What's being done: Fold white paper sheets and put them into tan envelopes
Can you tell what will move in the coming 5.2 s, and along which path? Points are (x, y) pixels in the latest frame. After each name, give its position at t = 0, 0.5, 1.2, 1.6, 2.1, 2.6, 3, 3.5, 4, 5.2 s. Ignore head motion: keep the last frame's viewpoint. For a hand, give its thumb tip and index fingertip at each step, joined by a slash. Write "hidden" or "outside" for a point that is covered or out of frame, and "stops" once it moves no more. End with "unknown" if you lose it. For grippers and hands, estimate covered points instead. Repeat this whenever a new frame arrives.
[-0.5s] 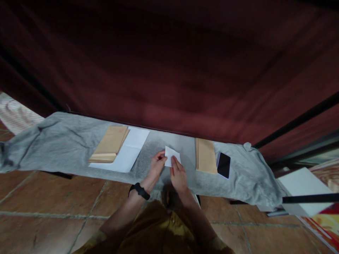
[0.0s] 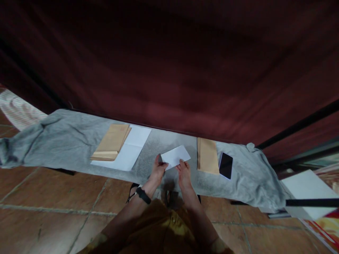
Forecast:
left hand: (168, 164)/(161, 155) (161, 163)/(164, 154) (162, 164)/(166, 157) (174, 173)/(173, 162) (175, 179)/(175, 165) (176, 182)/(173, 165) (175, 181)/(173, 165) (178, 174)/(179, 163) (179, 167)/(177, 157) (169, 165)/(166, 154)

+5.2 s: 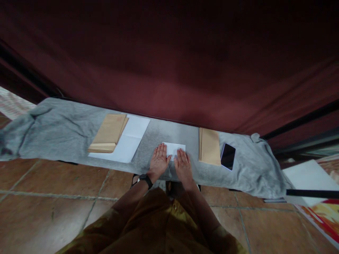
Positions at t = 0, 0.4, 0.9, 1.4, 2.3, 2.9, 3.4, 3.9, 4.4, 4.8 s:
left hand: (169, 156)/(166, 145) (167, 157)/(165, 146) (169, 156)/(165, 146) (172, 157)/(165, 146) (166, 156)/(163, 146) (163, 156)/(160, 147) (181, 166)/(183, 157) (184, 159)/(186, 152) (185, 155)/(186, 147) (181, 163)/(185, 156)
right hand: (176, 160)/(177, 151) (170, 155)/(171, 148) (173, 154)/(175, 146) (177, 154)/(180, 146) (183, 156)/(185, 148) (186, 158)/(188, 150) (182, 169)/(179, 161) (181, 170)/(179, 162) stops

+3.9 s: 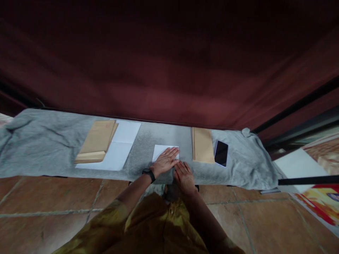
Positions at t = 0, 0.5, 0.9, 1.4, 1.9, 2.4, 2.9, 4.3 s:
left hand: (178, 161)/(180, 153) (179, 157)/(180, 148) (176, 165)/(179, 157) (167, 162)/(167, 151) (162, 161)/(160, 150) (162, 161)/(161, 150) (163, 161)/(161, 150) (179, 160)/(180, 151)
right hand: (176, 172)/(173, 165) (175, 172)/(173, 164) (176, 172)/(173, 166) (176, 172)/(173, 164) (169, 161)/(168, 153) (168, 157)/(169, 149) (174, 158)/(177, 149) (176, 171)/(173, 164)

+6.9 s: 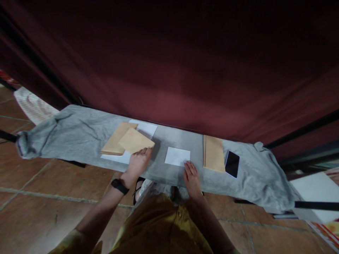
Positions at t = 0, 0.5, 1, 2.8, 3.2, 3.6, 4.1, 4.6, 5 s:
folded white paper sheet: (177, 157) (177, 157) (177, 157) (177, 157) (177, 157) (177, 157) (178, 157) (184, 147) (189, 159)
tan envelope: (136, 142) (161, 157) (170, 162) (181, 172) (176, 172) (151, 169) (141, 172) (143, 170) (149, 169)
left hand: (148, 155)/(150, 154) (175, 174)/(178, 173) (173, 179)/(180, 158) (170, 182)/(179, 160) (173, 182)/(184, 165) (150, 178)/(151, 158) (142, 182)/(140, 162) (145, 180)/(143, 160) (149, 179)/(151, 159)
right hand: (185, 172)/(183, 164) (179, 167)/(173, 169) unknown

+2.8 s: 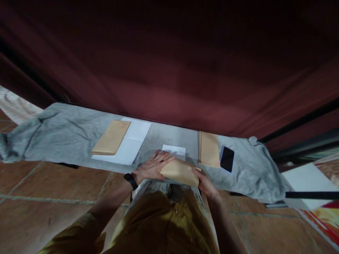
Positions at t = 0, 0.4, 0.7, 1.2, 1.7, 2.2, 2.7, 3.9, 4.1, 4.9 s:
folded white paper sheet: (174, 152) (174, 152) (174, 152) (172, 155) (177, 145) (183, 157) (190, 152) (184, 158) (184, 161) (185, 157)
tan envelope: (176, 170) (170, 171) (145, 168) (134, 171) (137, 170) (142, 168) (147, 164) (149, 164) (148, 164) (160, 163)
left hand: (165, 180)/(174, 157) (168, 180)/(178, 162) (144, 177)/(145, 157) (136, 182)/(133, 162) (139, 179)/(137, 160) (143, 178)/(145, 158) (146, 176)/(150, 155) (148, 177)/(151, 155) (148, 177)/(152, 155) (159, 175)/(164, 153)
right hand: (194, 169)/(191, 169) (189, 164)/(183, 167) (179, 162)/(176, 157) (168, 160)/(165, 155) (187, 146)/(185, 143) (196, 158)/(194, 159) (196, 157)/(198, 158) (189, 159)/(188, 159) (190, 160)/(189, 162) (178, 160)/(176, 164)

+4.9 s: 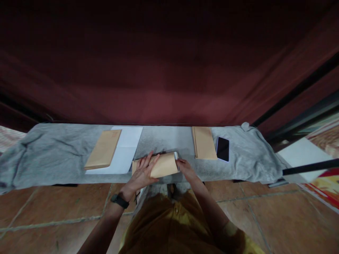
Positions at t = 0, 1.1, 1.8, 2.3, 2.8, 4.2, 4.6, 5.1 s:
tan envelope: (155, 166) (157, 164) (161, 153) (164, 149) stops
left hand: (158, 178)/(158, 156) (158, 176)/(162, 156) (155, 164)/(153, 160) (163, 160)/(162, 156) (158, 156)/(163, 149) (173, 153)/(176, 145) (168, 163)/(171, 154) (159, 167)/(163, 161)
right hand: (174, 160)/(173, 164) (176, 164)/(174, 164) (176, 159)/(176, 159) (176, 162)/(175, 162) (178, 162)/(174, 159) (174, 165)/(171, 160) (175, 165)/(171, 159) (171, 167)/(170, 161)

